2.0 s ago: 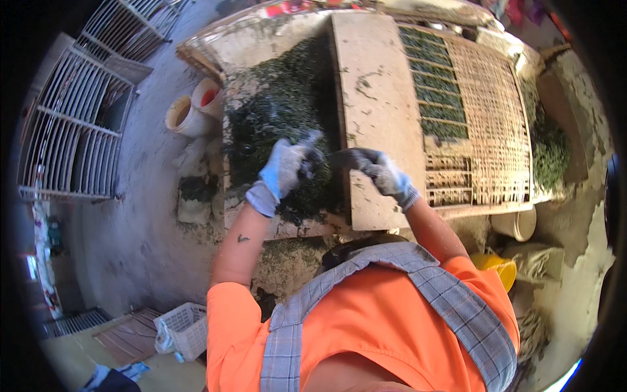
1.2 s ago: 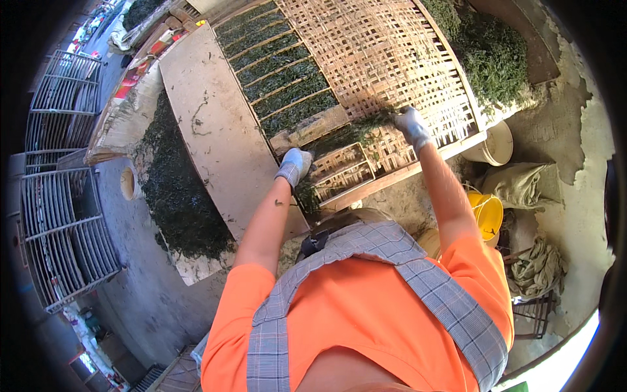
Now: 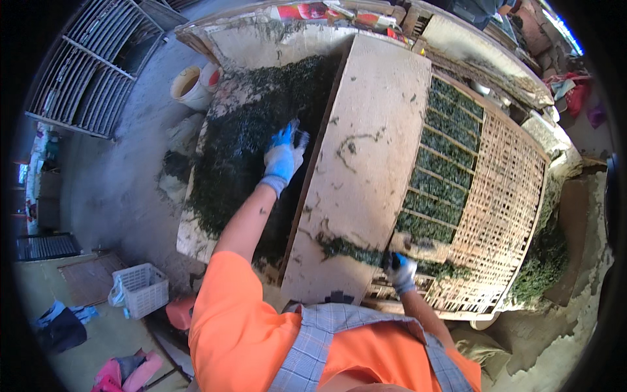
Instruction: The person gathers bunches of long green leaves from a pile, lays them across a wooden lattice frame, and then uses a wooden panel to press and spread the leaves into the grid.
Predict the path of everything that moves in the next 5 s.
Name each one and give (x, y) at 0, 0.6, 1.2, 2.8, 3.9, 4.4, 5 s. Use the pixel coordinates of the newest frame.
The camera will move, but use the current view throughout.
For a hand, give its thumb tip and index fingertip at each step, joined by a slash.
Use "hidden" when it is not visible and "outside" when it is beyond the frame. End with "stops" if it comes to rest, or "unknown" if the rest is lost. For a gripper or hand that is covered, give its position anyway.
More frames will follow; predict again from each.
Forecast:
bunch of long green leaves: (387, 259) (386, 289) (386, 277) (410, 272) (385, 257) (383, 268) (383, 257)
small clump of green leaves: hidden (275, 68) (328, 71) (424, 238) hidden hidden hidden
small clump of green leaves: hidden hidden hidden hidden hidden (304, 92) (273, 108)
left hand: (303, 142)/(300, 131) (290, 66)/(277, 70) (332, 76)/(329, 71) (421, 235)/(435, 218) (323, 176)/(319, 160) (308, 91)/(309, 85) (265, 103)/(271, 102)
right hand: (385, 261)/(387, 258) (383, 284)/(387, 274) (386, 272)/(394, 277) (415, 257)/(422, 240) (387, 259)/(391, 254) (386, 268)/(390, 267) (383, 260)/(387, 255)

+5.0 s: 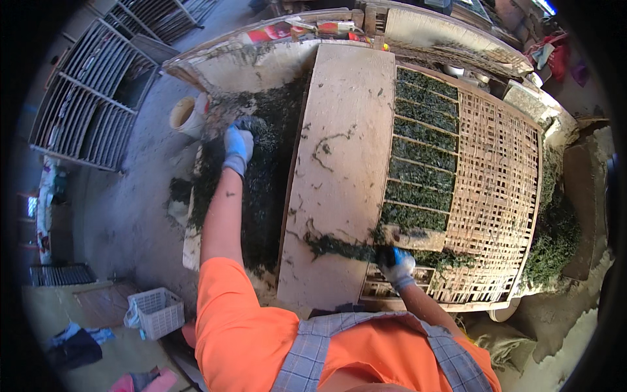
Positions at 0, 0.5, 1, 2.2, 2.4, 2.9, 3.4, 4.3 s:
bunch of long green leaves: (380, 254) (406, 271) (415, 259) (400, 254) (419, 256) (417, 256) (415, 258) (403, 256)
small clump of green leaves: (251, 125) (411, 212) hidden hidden hidden hidden hidden hidden
left hand: (244, 122)/(248, 120) (398, 210)/(411, 187) (388, 255)/(403, 238) (355, 247)/(359, 231) (387, 247)/(396, 232) (374, 264)/(373, 249) (430, 266)/(439, 245) (393, 255)/(401, 245)
right hand: (379, 257)/(384, 252) (423, 232)/(419, 210) (451, 259)/(452, 248) (375, 269)/(365, 252) (405, 275)/(399, 263) (423, 267)/(430, 249) (390, 274)/(392, 259) (406, 261)/(404, 252)

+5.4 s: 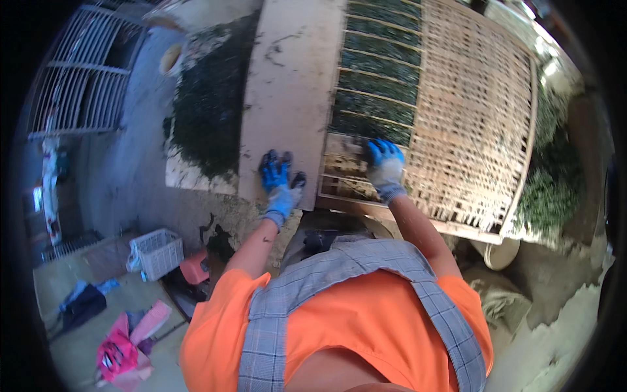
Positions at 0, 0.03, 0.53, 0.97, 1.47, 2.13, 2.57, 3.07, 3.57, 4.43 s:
bunch of long green leaves: hidden hidden hidden (214, 93) (102, 91) (155, 81) (178, 113) (130, 79) (83, 78) (109, 134)
left hand: (301, 174)/(290, 152) (302, 175)/(291, 153) (241, 181)/(235, 169) (207, 213)/(205, 209) (109, 122)/(104, 98) (171, 108)/(188, 99) (173, 92)/(180, 88) (87, 66)/(98, 57) unknown
right hand: (369, 156)/(368, 144) (368, 156)/(367, 144) (228, 134)/(229, 106) (215, 91)/(212, 83) (82, 75)/(87, 64) (114, 89)/(119, 81) (177, 121)/(163, 100) (181, 115)/(173, 99) (241, 152)/(243, 147) (214, 98)/(217, 95)

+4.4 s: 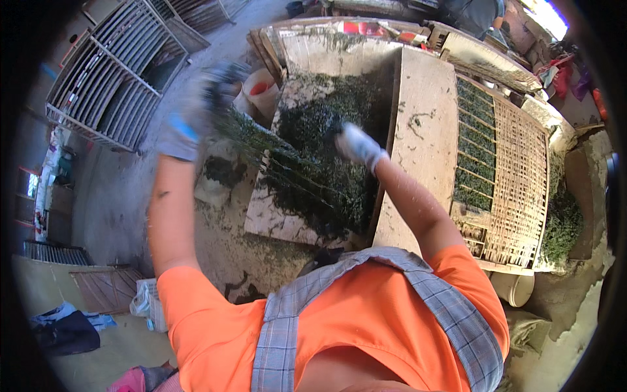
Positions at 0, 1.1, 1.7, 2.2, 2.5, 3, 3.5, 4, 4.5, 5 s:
bunch of long green leaves: (250, 132) (289, 141) (391, 162) (477, 236) (464, 231) (446, 224) (443, 236) (441, 254) (438, 261) (434, 251)
small clump of green leaves: hidden hidden hidden hidden hidden hidden hidden hidden (362, 94) (347, 95)
left hand: (222, 69)/(242, 67) (258, 104)/(274, 102) (419, 141)/(421, 154) (465, 239)/(460, 244) (423, 230)/(420, 227) (412, 215)/(413, 203) (374, 140)/(370, 140) (373, 114)/(378, 98) (358, 92)/(361, 90) (347, 92)/(350, 89)
right hand: (342, 147)/(343, 146) (320, 162)/(319, 155) (394, 181)/(396, 167) (491, 230)/(493, 218) (501, 237)/(502, 232) (462, 230)/(461, 228) (441, 235)/(444, 240) (441, 249)/(446, 255) (440, 262)/(445, 257) (435, 254)/(440, 251)

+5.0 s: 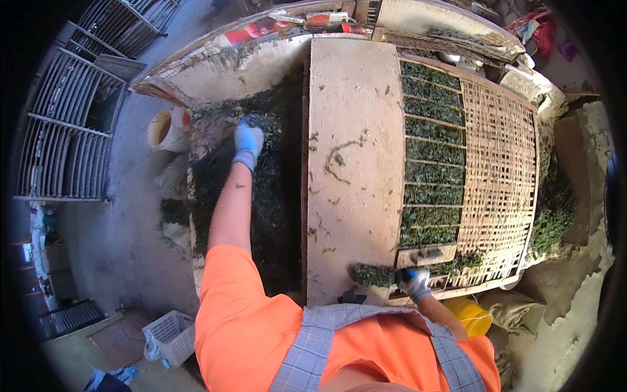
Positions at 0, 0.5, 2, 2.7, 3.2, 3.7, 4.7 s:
bunch of long green leaves: (397, 276) (411, 277) (417, 269) (435, 273) (424, 270) (427, 277) (428, 278)
small clump of green leaves: (261, 125) (415, 214) hidden hidden hidden hidden hidden
left hand: (260, 120)/(263, 117) (408, 221)/(426, 205) (369, 273)/(367, 257) (402, 283)/(407, 270) (436, 271)/(444, 258) (415, 272)/(423, 261) (402, 287)/(411, 269)
right hand: (397, 282)/(402, 278) (413, 265)/(411, 255) (389, 280)/(381, 267) (427, 273)/(433, 260) (402, 277)/(406, 266) (415, 278)/(414, 269) (438, 263)/(434, 257)

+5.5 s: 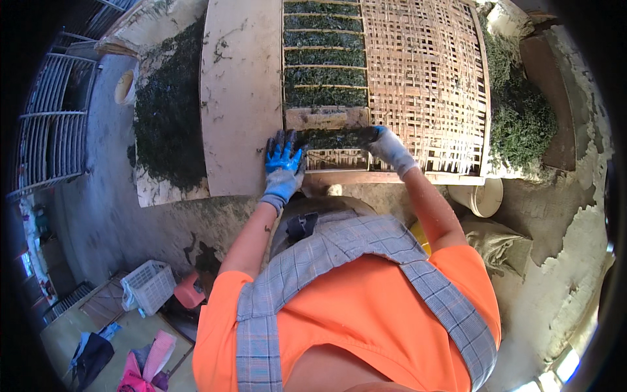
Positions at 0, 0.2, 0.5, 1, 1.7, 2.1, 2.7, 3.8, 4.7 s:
small flat wooden panel: (328, 118) (328, 118) (328, 118) (328, 118) (328, 118) (324, 118) (298, 142) (299, 158) hidden
bunch of long green leaves: hidden hidden hidden hidden hidden hidden hidden (204, 134) (101, 112)
left hand: (304, 161)/(307, 145) (305, 162)/(307, 146) (304, 161)/(306, 144) (303, 161)/(305, 145) (303, 161)/(307, 144) (299, 159)/(300, 146) (306, 153)/(308, 147) (178, 201)/(181, 195) (145, 178)/(148, 169)
right hand: (363, 146)/(359, 139) (367, 147)/(363, 138) (361, 143)/(360, 139) (369, 149)/(366, 145) (364, 143)/(360, 137) (332, 125)/(327, 112) (294, 139)/(287, 128) (198, 151)/(219, 126) (91, 98)/(97, 86)

